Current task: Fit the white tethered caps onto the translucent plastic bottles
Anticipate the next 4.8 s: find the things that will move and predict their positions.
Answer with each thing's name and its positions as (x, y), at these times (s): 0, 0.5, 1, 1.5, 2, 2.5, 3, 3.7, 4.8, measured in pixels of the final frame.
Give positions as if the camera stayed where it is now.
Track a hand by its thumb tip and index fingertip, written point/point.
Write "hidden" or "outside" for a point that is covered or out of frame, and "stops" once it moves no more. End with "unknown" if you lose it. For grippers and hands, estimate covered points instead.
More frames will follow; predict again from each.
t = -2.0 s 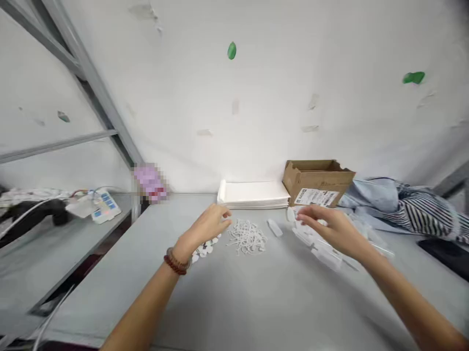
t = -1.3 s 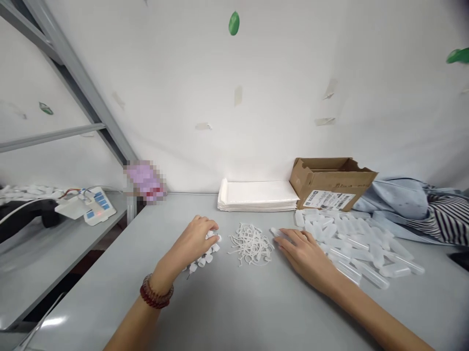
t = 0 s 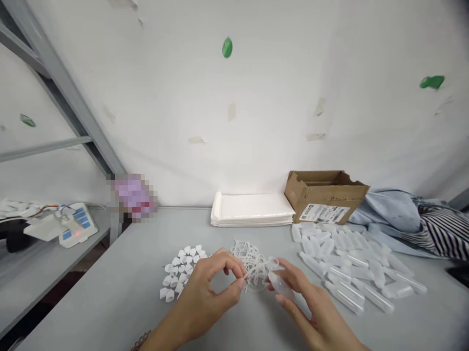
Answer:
translucent plastic bottle: (281, 286) (287, 285) (286, 287) (297, 275) (307, 272) (295, 280) (287, 293) (284, 292) (285, 301)
white plastic cap tether: hidden hidden hidden (268, 253) (278, 251) (268, 266) (258, 281) (261, 276) (275, 296)
pile of white caps: (182, 271) (182, 271) (196, 271) (216, 244) (208, 245) stops
pile of white plastic tethers: (251, 264) (251, 264) (251, 264) (251, 264) (260, 260) (256, 248) stops
left hand: (238, 281)/(240, 288) (253, 292)/(255, 296) (203, 298)/(204, 256) (219, 257)/(218, 238) (274, 276)/(250, 237) (249, 246)/(260, 243) (252, 259)/(274, 280) (265, 276)/(259, 291) (281, 307)/(281, 275)
right hand: (283, 298)/(275, 261) (287, 298)/(274, 270) (287, 296)/(274, 270) (296, 282)/(286, 259) (307, 281)/(296, 256) (292, 285)/(279, 264) (285, 300)/(270, 276) (283, 296)/(272, 270) (287, 292)/(274, 288)

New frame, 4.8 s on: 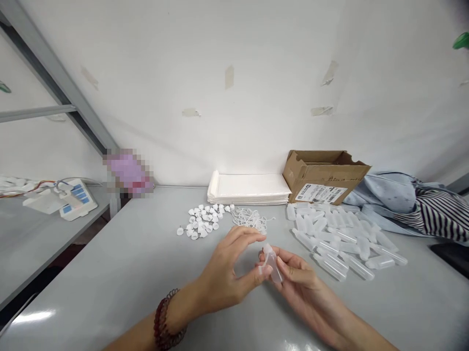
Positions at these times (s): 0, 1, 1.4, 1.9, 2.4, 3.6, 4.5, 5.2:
translucent plastic bottle: (273, 265) (215, 293) (187, 265) (182, 262) stops
translucent plastic bottle: hidden hidden hidden hidden hidden (304, 239) (293, 240) (270, 243)
white plastic cap tether: (264, 261) (226, 276) (197, 256) hidden hidden hidden (201, 247) (201, 247)
left hand: (269, 270)/(271, 244) (206, 304)/(219, 273) (187, 284)/(195, 252) (185, 280)/(191, 254) (185, 279)/(191, 250) (242, 235)/(243, 242) (246, 239)/(247, 246) (251, 231)/(252, 230)
right hand: (275, 258)/(263, 255) (237, 274)/(235, 287) (214, 255)/(210, 263) (197, 253)/(186, 250) (197, 249)/(190, 252) (313, 244)/(316, 242) (290, 242)/(288, 238) (267, 249)/(265, 239)

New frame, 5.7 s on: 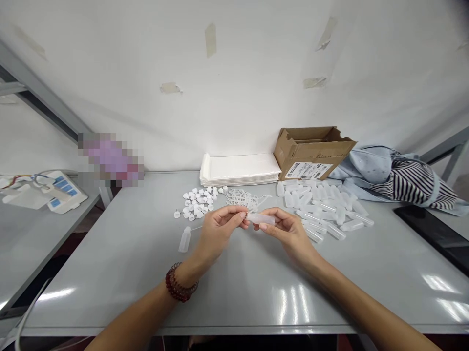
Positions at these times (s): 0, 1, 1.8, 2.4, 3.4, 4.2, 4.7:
translucent plastic bottle: (262, 219) (259, 225) (260, 223) (249, 241) (192, 241) stops
white plastic cap tether: (258, 204) (267, 210) (266, 200) (262, 220) (205, 232) hidden hidden
left hand: (245, 213)/(249, 211) (257, 222)/(262, 229) (262, 234)/(264, 210) (245, 244)/(251, 227) (193, 250)/(199, 229) (186, 257)/(193, 227) (186, 253)/(191, 230)
right hand: (260, 225)/(259, 219) (256, 229)/(254, 218) (258, 219)/(251, 215) (246, 225)/(246, 231) (210, 233)/(206, 240) (187, 257)/(190, 227) (189, 254)/(188, 231)

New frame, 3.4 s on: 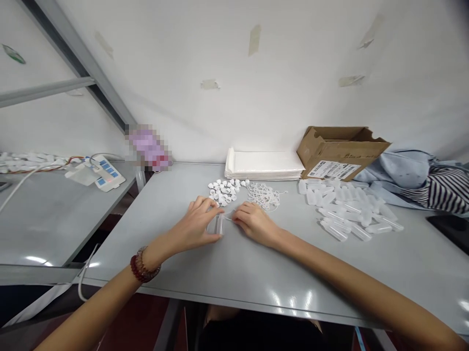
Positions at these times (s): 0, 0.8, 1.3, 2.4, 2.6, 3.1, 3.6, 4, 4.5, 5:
translucent plastic bottle: hidden hidden hidden hidden hidden (335, 230) (336, 230) (332, 226) (304, 207) (289, 214)
white plastic cap tether: hidden hidden hidden hidden hidden hidden hidden (254, 189) (250, 181) (271, 198)
left hand: (220, 234)/(225, 215) (214, 239)/(219, 213) (213, 235)/(218, 216) (208, 231)/(211, 212) (209, 234)/(211, 211) (250, 211)/(251, 206) (265, 200)/(265, 203) (256, 190)/(257, 191) (251, 179)/(249, 182) (270, 195)/(268, 197)
right hand: (235, 220)/(232, 226) (215, 239)/(216, 213) (216, 237)/(214, 217) (210, 230)/(214, 210) (222, 226)/(225, 208) (313, 201)/(311, 200) (334, 228)/(333, 223) (335, 229)/(329, 227) (302, 211)/(298, 206) (289, 216)/(281, 198)

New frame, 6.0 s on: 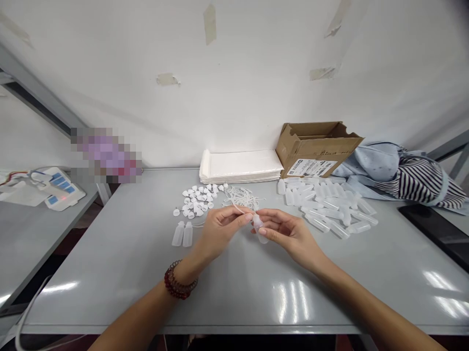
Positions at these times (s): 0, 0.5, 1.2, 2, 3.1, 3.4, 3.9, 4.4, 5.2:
translucent plastic bottle: (260, 229) (262, 232) (259, 230) (243, 238) (191, 236) (192, 241) (196, 237) (196, 237) (196, 233)
white plastic cap tether: (241, 211) (247, 214) (274, 211) (258, 216) (209, 224) (209, 229) (210, 223) (211, 226) (206, 225)
left hand: (252, 215)/(255, 220) (258, 224)/(263, 225) (256, 236)/(265, 218) (244, 247)/(249, 227) (195, 249)/(200, 226) (196, 251)/(198, 228) (206, 258)/(201, 229) (203, 250)/(202, 228) (237, 211)/(240, 215)
right hand: (260, 230)/(255, 215) (260, 228)/(255, 217) (263, 221)/(252, 219) (246, 227)/(244, 223) (213, 225)/(213, 233) (212, 226)/(213, 233) (211, 228)/(206, 229) (222, 224)/(213, 228) (302, 202)/(300, 201)

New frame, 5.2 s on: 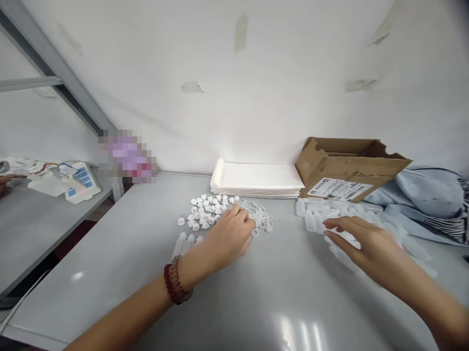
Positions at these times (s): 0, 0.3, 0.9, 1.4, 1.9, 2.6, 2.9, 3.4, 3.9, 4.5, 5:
translucent plastic bottle: (311, 221) (311, 221) (311, 221) (312, 222) (321, 239) (282, 260) (277, 262) (273, 264) (280, 256) (277, 275) (278, 267)
white plastic cap tether: hidden hidden hidden (249, 211) (264, 244) (270, 268) (265, 277) (257, 272) (240, 254) (252, 261) (257, 266)
left hand: (246, 230)/(250, 235) (251, 234)/(254, 234) (247, 231)/(252, 238) (247, 213)/(247, 215) (243, 218)/(248, 227) (260, 236)/(260, 250) (266, 247)/(265, 260) (266, 248)/(263, 258) (261, 239)/(260, 241) (271, 244)/(271, 244) (276, 250)/(273, 255)
right hand: (328, 231)/(324, 228) (321, 233)/(312, 230) (330, 235)/(303, 224) (316, 229)/(304, 227) (308, 231)/(305, 225) (285, 263)/(279, 251) (282, 266)/(275, 256) (278, 265)/(272, 254) (282, 257)/(277, 247) (276, 264)/(273, 245) (278, 261)/(275, 245)

